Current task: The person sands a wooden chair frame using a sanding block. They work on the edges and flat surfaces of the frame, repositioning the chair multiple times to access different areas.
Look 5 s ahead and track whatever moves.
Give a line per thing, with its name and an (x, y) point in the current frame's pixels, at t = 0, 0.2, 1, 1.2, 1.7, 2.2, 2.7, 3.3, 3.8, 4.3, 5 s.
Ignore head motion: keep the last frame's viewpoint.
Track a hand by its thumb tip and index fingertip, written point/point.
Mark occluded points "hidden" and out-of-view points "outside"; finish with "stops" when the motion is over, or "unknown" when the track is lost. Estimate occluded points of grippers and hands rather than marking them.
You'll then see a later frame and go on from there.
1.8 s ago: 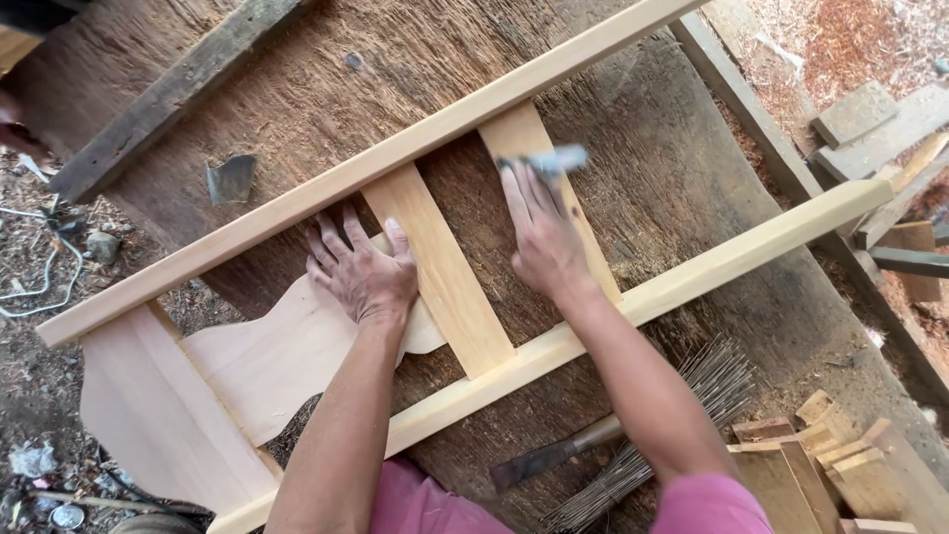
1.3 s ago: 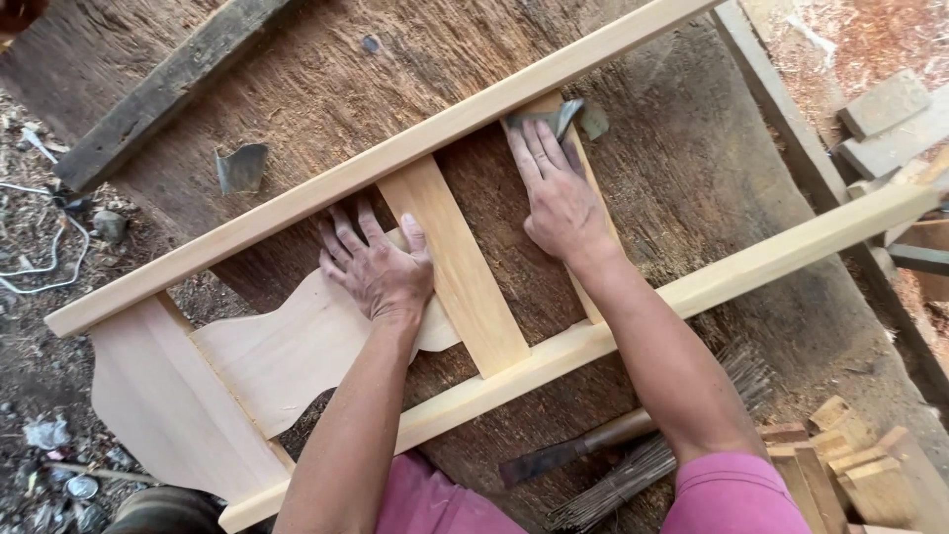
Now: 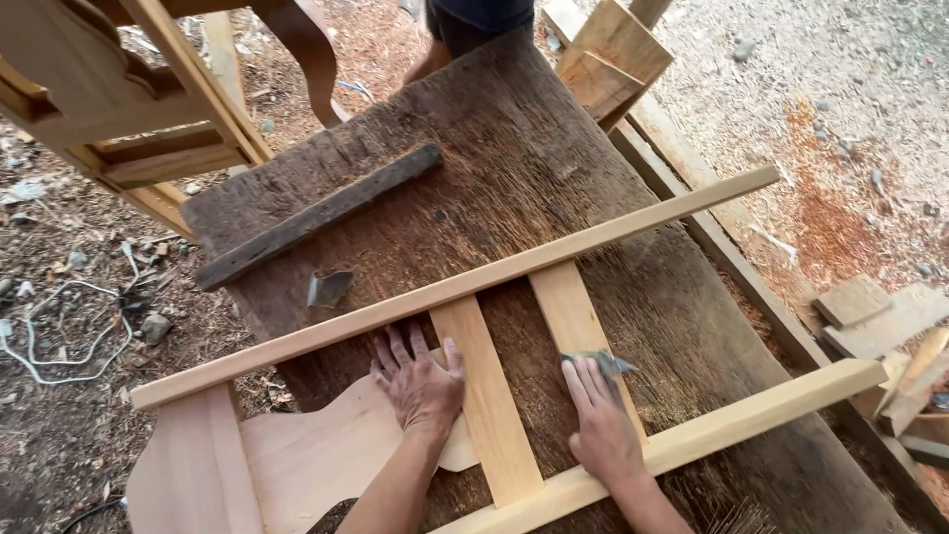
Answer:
folded grey sandpaper: (599, 363) (582, 297) (572, 306) (604, 355) (604, 321) (630, 321) (631, 330) (667, 472) outside outside outside
left hand: (453, 346)/(415, 329) (453, 346)/(415, 332) (451, 344)/(415, 326) (451, 343)/(415, 325) (452, 344)/(418, 323) (452, 343)/(417, 325) (452, 343)/(416, 325) (451, 345)/(415, 328) outside/(442, 532) outside outside
right hand: (590, 431)/(567, 368) (554, 360)/(546, 299) (559, 375)/(544, 313) (577, 421)/(567, 355) (584, 384)/(570, 324) (589, 376)/(579, 316) (603, 389)/(591, 328) outside/(649, 459) outside outside outside

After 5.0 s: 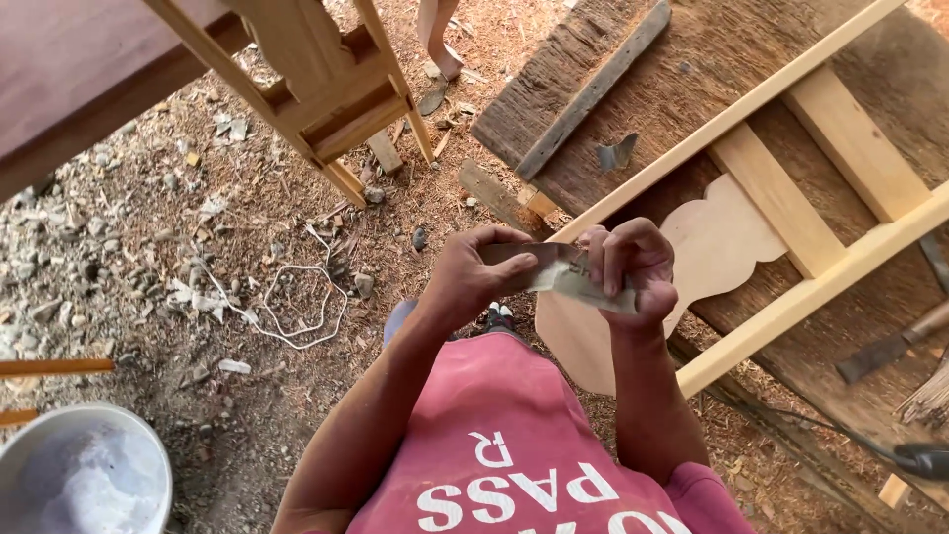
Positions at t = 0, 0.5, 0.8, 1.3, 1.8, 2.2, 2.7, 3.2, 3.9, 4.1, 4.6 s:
folded grey sandpaper: (564, 273) (466, 126) (417, 70) (552, 43) (689, 28) (707, 1) outside outside outside outside (913, 187)
left hand: (536, 262)/(531, 243) (437, 122)/(426, 103) (394, 58)/(395, 37) (506, 60)/(526, 45) (635, 18)/(662, 21) outside/(694, 3) outside outside/(722, 7) outside outside outside
right hand: (676, 302)/(615, 246) (525, 189)/(505, 168) (449, 145)/(444, 86) (558, 47)/(577, 58) (688, 45)/(703, 67) outside/(717, 32) outside/(690, 23) (675, 20)/(700, 36) outside/(775, 30) outside/(811, 21) (857, 151)/(940, 164)

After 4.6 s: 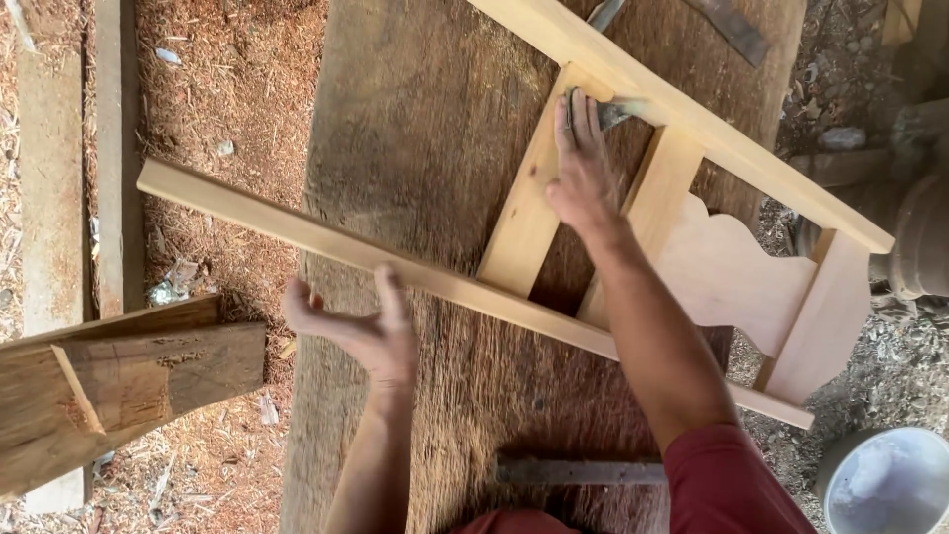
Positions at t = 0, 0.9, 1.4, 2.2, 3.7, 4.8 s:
folded grey sandpaper: (608, 111) (622, 144) (616, 140) (601, 129) (624, 127) (608, 103)
left hand: (390, 263)/(294, 277) (372, 254)/(304, 223) (372, 254)/(301, 224) (371, 253)/(295, 216) (368, 248)/(289, 211) (371, 258)/(295, 219)
right hand: (540, 170)/(564, 90) (556, 191)/(585, 111) (578, 181)/(609, 101) (553, 194)/(558, 110) (628, 153)/(634, 101) (552, 154)/(574, 78)

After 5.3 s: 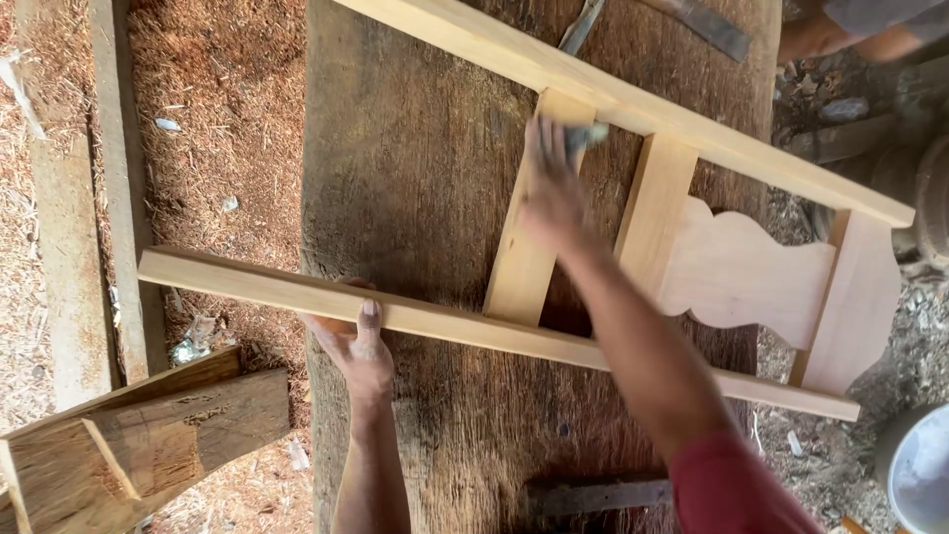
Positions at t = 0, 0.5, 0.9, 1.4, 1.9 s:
folded grey sandpaper: (581, 138) (590, 162) (582, 252) (588, 233) (578, 255)
right hand: (529, 188)/(533, 115) (549, 206)/(542, 136) (547, 313)/(538, 232) (538, 289)/(545, 209) (532, 302)/(533, 226)

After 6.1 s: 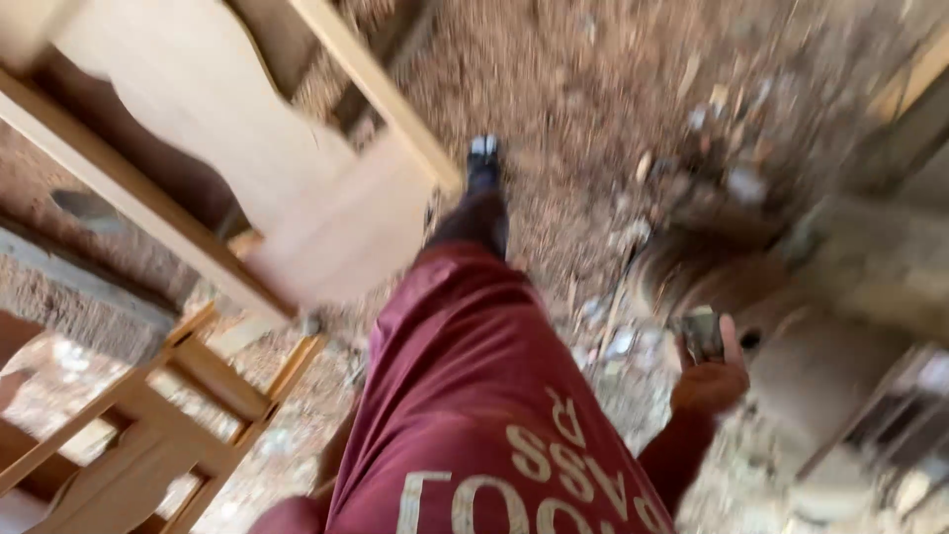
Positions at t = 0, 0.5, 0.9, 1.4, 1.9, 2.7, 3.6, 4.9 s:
wooden chair back frame: (22, 22) (22, 22) (22, 22) (22, 22) (22, 22) (22, 22) (22, 22) outside
folded grey sandpaper: (701, 332) (698, 40) outside outside outside outside outside outside
right hand: (728, 350)/(726, 328) (744, 24)/outside outside outside outside outside outside outside

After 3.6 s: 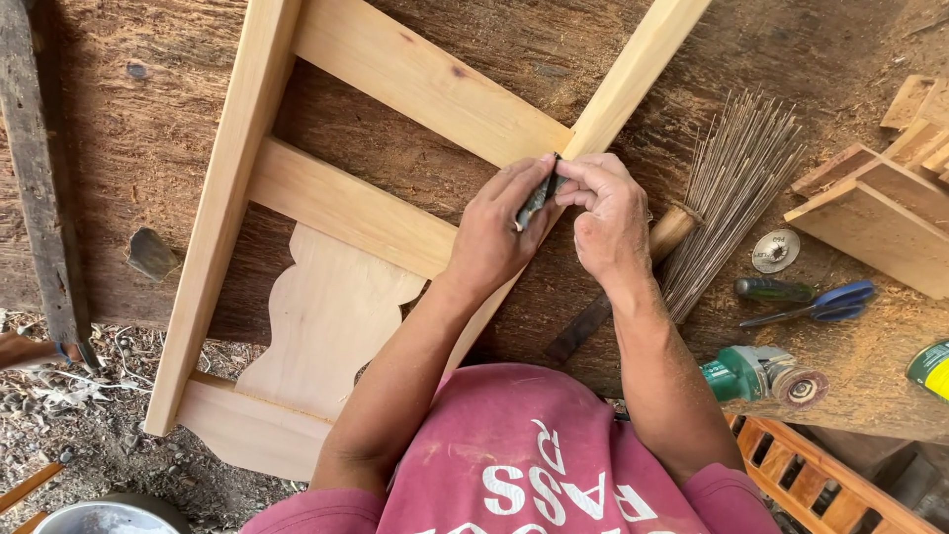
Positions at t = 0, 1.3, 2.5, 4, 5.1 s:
wooden chair back frame: (363, 218) (375, 207) (376, 208) (361, 341) (367, 265)
folded grey sandpaper: (537, 196) (553, 173) (554, 154) (547, 428) (569, 492)
left hand: (556, 205)/(554, 160) (543, 173)/(559, 152) (539, 167)/(558, 141) (529, 440)/(536, 433) (432, 415)/(415, 403)
right hand: (592, 208)/(552, 165) (615, 127)/(654, 45) (614, 110)/(645, 32) (612, 437)/(559, 431) outside/(601, 470)

